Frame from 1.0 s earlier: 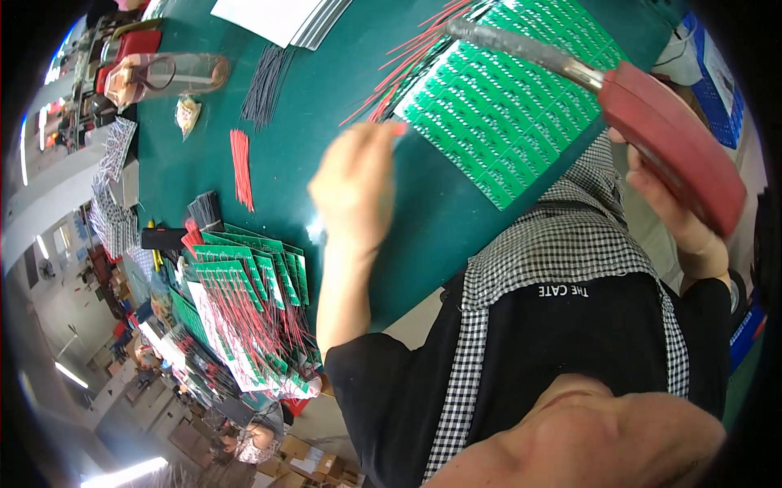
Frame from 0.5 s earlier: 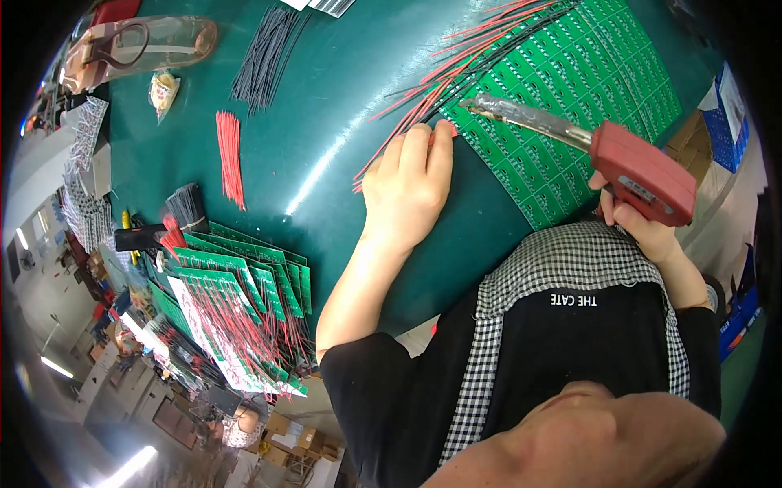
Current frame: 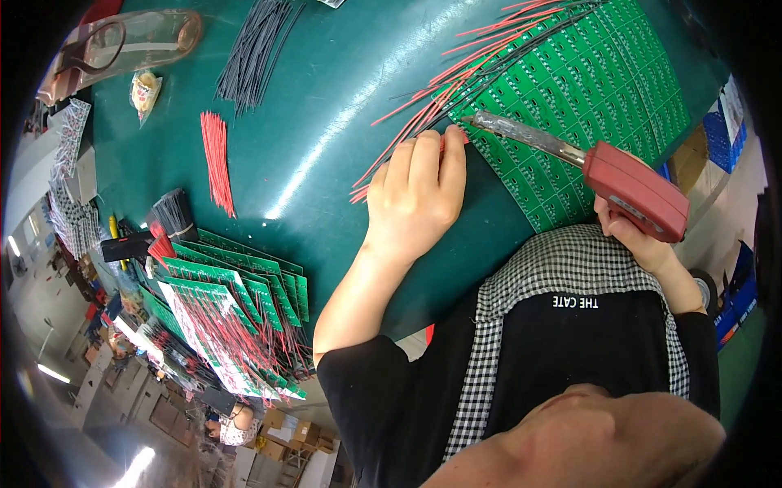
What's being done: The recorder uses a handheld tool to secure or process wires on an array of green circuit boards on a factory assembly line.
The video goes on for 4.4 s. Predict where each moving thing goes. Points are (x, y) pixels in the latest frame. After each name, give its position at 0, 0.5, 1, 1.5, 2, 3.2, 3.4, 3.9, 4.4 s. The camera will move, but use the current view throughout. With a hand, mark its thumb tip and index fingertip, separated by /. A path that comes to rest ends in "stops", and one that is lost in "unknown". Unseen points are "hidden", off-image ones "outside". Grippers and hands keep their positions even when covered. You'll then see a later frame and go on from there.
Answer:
red soldering gun: (611, 177) (610, 178) (610, 175) (610, 169) (606, 172) (603, 169) (614, 165) (634, 160) (620, 159)
small bunch of red wires: (409, 167) (411, 170) (411, 170) (411, 170) (411, 170) (411, 171) (410, 171) (406, 168) (417, 154)
left hand: (448, 146)/(447, 136) (447, 151)/(448, 136) (446, 147)/(445, 134) (443, 149)/(445, 131) (445, 146)/(444, 131) (444, 146)/(446, 130) (442, 147)/(443, 129) (441, 145)/(442, 128) (458, 136)/(459, 115)
right hand: (603, 230)/(601, 166) (602, 230)/(599, 190) (604, 228)/(601, 195) (604, 225)/(601, 196) (603, 226)/(596, 186) (601, 225)/(595, 173) (610, 223)/(600, 169) (631, 215)/(620, 160) (626, 213)/(614, 166)

